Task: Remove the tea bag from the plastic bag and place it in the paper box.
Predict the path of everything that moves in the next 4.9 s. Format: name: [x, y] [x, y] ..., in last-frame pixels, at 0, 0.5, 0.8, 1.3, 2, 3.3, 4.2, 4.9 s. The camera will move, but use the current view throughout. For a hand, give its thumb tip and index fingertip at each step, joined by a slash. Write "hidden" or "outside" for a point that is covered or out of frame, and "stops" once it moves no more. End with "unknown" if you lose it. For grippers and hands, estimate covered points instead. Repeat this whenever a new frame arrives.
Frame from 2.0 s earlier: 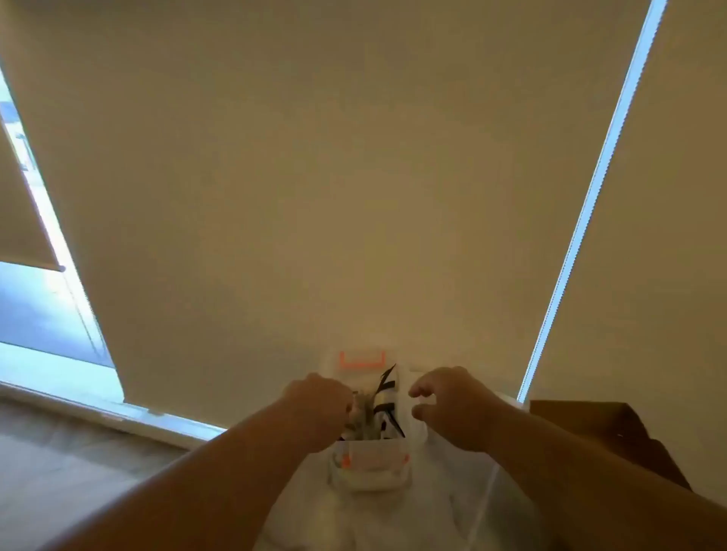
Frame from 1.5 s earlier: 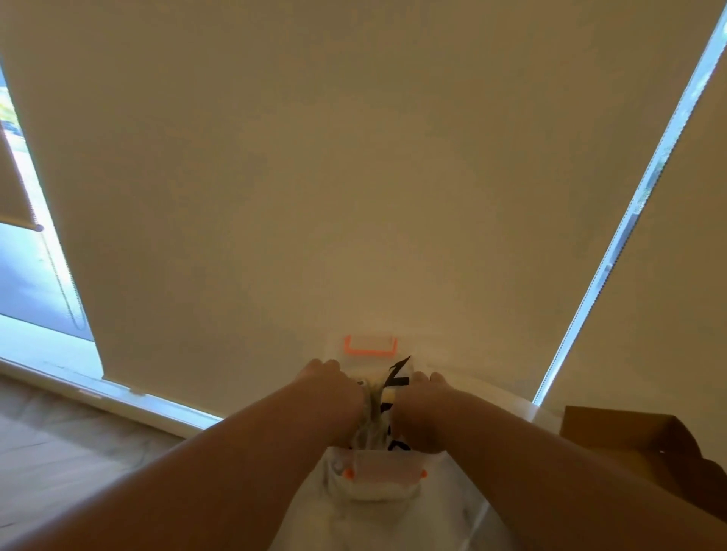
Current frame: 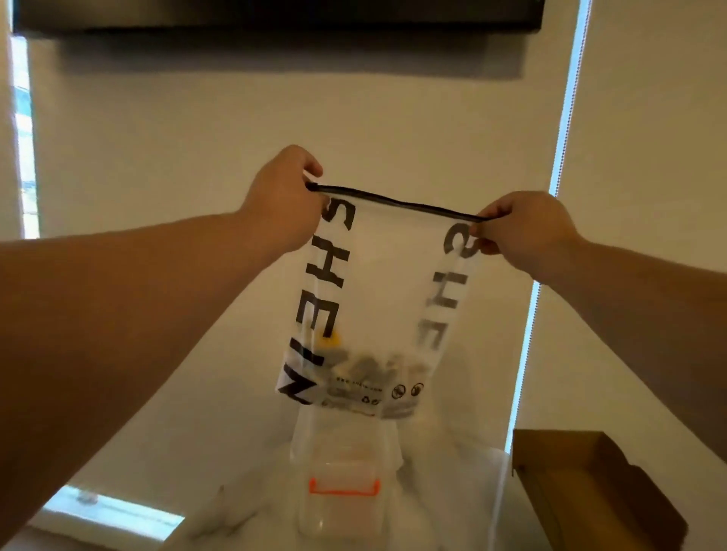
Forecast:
translucent SHEIN zip bag: [375, 304] [427, 464] [414, 540] outside outside outside outside outside
left hand: [323, 191]/[322, 173] [326, 272]/[327, 262] [299, 313]/[309, 307] outside outside outside outside outside
right hand: [471, 226]/[474, 224] [544, 297]/[551, 289] [546, 352]/[552, 347] outside outside outside outside outside

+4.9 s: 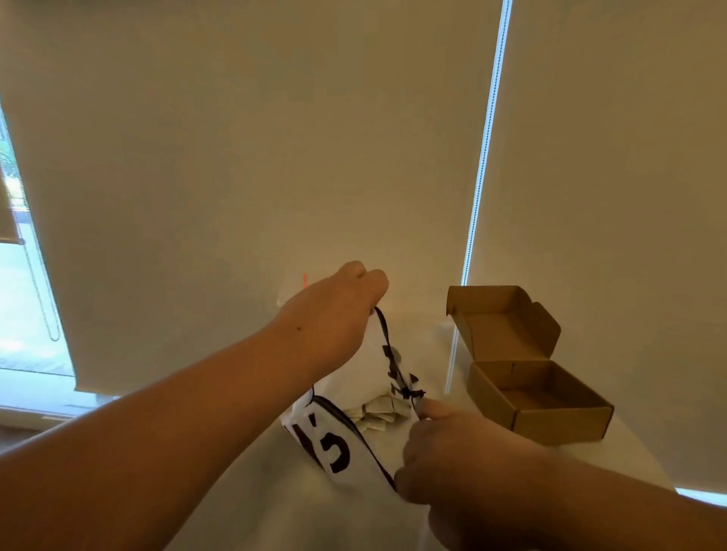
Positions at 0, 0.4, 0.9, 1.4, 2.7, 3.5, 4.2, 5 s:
translucent SHEIN zip bag: [354, 409] [328, 394] [366, 389] [376, 405] [363, 374] [367, 367] [400, 396] [390, 386]
tea bag with yellow tag: hidden hidden hidden hidden hidden [362, 385] [530, 370] [482, 397]
left hand: [355, 300]/[368, 303] [421, 419]/[418, 421] [369, 417]/[362, 388] [338, 415]/[342, 406] [343, 406]/[332, 397] [346, 400]/[339, 387] [368, 404]/[371, 392] [341, 356]/[357, 355]
right hand: [429, 488]/[420, 475] [417, 423]/[417, 429] [426, 448]/[427, 435] [424, 436]/[424, 428] [365, 374]/[370, 376] [378, 381]/[357, 379] [535, 366]/[535, 360] [490, 387]/[495, 385]

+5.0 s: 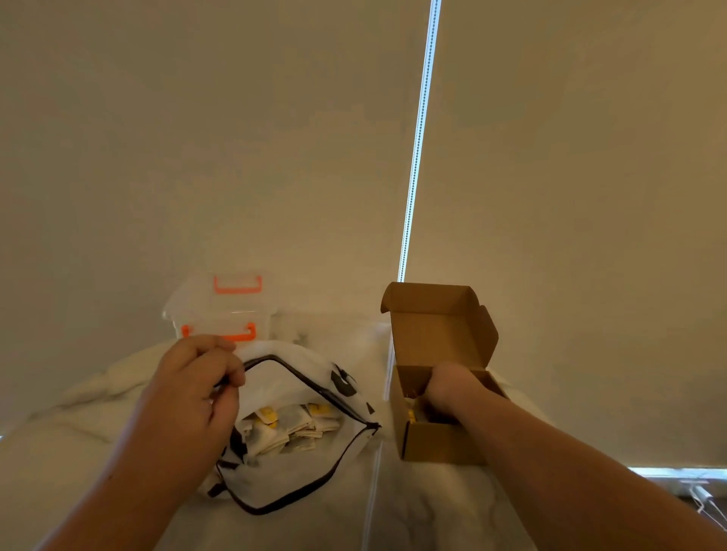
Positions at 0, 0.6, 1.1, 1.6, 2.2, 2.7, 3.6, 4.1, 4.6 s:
translucent SHEIN zip bag: [293, 423] [283, 423] [266, 415] [263, 407] [274, 404] [291, 415] [297, 418] [283, 415] [270, 378]
tea bag with yellow tag: hidden hidden hidden [264, 414] [269, 408] [427, 327] [446, 411] stops
left hand: [229, 386]/[247, 386] [227, 403]/[255, 337] [216, 407]/[249, 384] [217, 440]/[248, 365] [252, 405]/[253, 349] [237, 414]/[264, 352] [244, 419]/[263, 344] [251, 412]/[262, 324] [238, 409]/[259, 325]
right hand: [423, 399]/[430, 395] [413, 326]/[408, 321] [295, 433]/[281, 424] [280, 412]/[282, 419] [277, 401]/[268, 405] [436, 330]/[429, 323] [453, 379]/[448, 385] [304, 384]/[286, 390] [267, 415]/[276, 414]

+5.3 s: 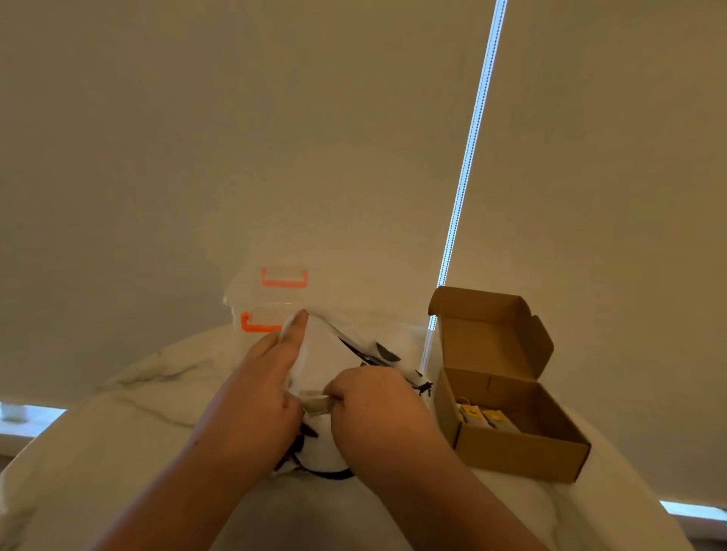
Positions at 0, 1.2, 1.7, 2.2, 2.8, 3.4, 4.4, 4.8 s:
translucent SHEIN zip bag: [335, 375] [362, 409] [347, 419] [329, 407] [325, 416] [343, 422] [351, 424] [340, 401]
tea bag with yellow tag: [316, 402] [514, 412] [521, 414] stops
tea bag with yellow tag: hidden hidden hidden hidden [321, 417] [455, 342] [472, 402] [472, 402]
left hand: [293, 388]/[303, 304] [310, 395]/[335, 318] [322, 408]/[331, 317] [316, 413]/[336, 337] [305, 411]/[326, 339] [305, 407]/[318, 326] [311, 411]/[335, 327] [316, 407]/[334, 324]
right hand: [341, 417]/[339, 411] [520, 391]/[522, 399] [366, 390]/[349, 391] [339, 453]/[334, 424] [328, 428]/[316, 427] [472, 332]/[459, 335] [487, 351]/[472, 345] [331, 423]/[313, 427]

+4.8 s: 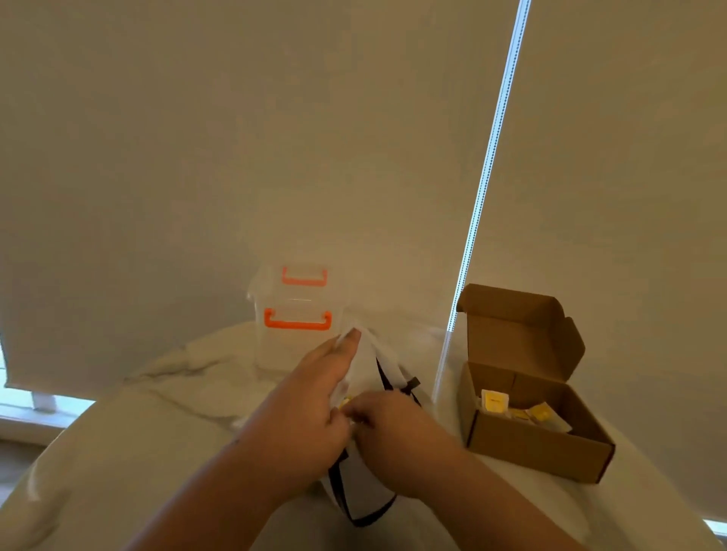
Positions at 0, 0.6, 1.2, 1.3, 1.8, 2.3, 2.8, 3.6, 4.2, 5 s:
translucent SHEIN zip bag: [366, 398] [369, 389] [376, 413] [378, 413] [381, 418] [375, 413] [378, 381] [381, 392] [388, 412] [389, 413]
tea bag with yellow tag: hidden [347, 415] [515, 360] [530, 380] [516, 409] stops
tea bag with yellow tag: hidden hidden hidden hidden hidden hidden hidden [368, 416] [549, 372] [537, 416]
left hand: [341, 403]/[360, 320] [341, 410]/[363, 329] [343, 391]/[353, 318] [346, 390]/[358, 320] [341, 404]/[366, 327] [344, 402]/[362, 316] [347, 408]/[382, 329] [344, 413]/[377, 336] [353, 403]/[371, 327] [351, 405]/[372, 326]
right hand: [355, 421]/[336, 424] [348, 418]/[346, 411] [520, 353]/[518, 346] [534, 375]/[529, 360] [529, 394]/[524, 385] [403, 384]/[386, 385] [350, 412]/[352, 420] [371, 412]/[376, 416] [551, 365]/[541, 356] [539, 374]/[536, 373]

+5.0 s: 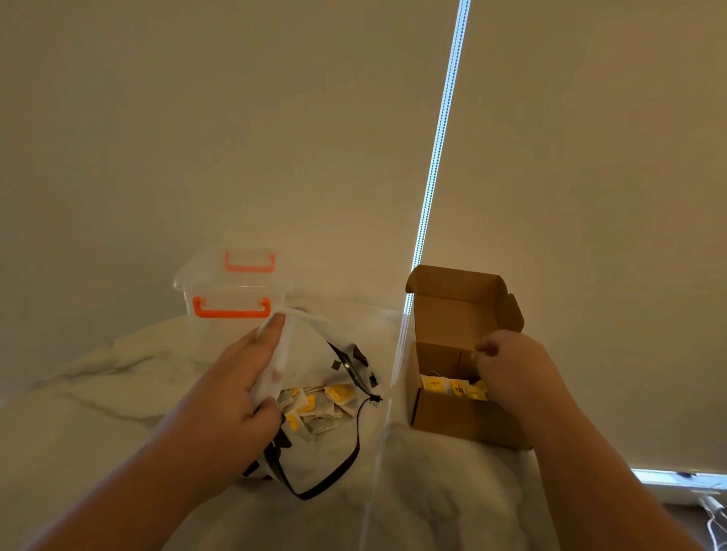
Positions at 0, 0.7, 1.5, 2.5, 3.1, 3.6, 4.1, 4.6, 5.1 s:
translucent SHEIN zip bag: [316, 400] [300, 393] [302, 404] [315, 414] [299, 398] [298, 399] [299, 395] [301, 407] [316, 410]
tea bag with yellow tag: hidden hidden [292, 425] [494, 386] [487, 388] stops
tea bag with yellow tag: hidden hidden hidden hidden hidden [296, 426] [297, 430] [326, 400] [503, 380]
left hand: [278, 393]/[294, 308] [271, 407]/[291, 316] [274, 403]/[285, 318] [273, 400]/[284, 316] [271, 407]/[285, 315] [272, 398]/[285, 321] [274, 397]/[285, 321] [272, 393]/[275, 310] [275, 395]/[280, 316]
right hand: [480, 350]/[478, 349] [300, 402]/[286, 392] [289, 423]/[283, 422] [504, 377]/[494, 366] [301, 416]/[281, 408] [294, 433]/[299, 443] [295, 431]/[278, 416] [334, 391]/[324, 390] [514, 370]/[507, 365]

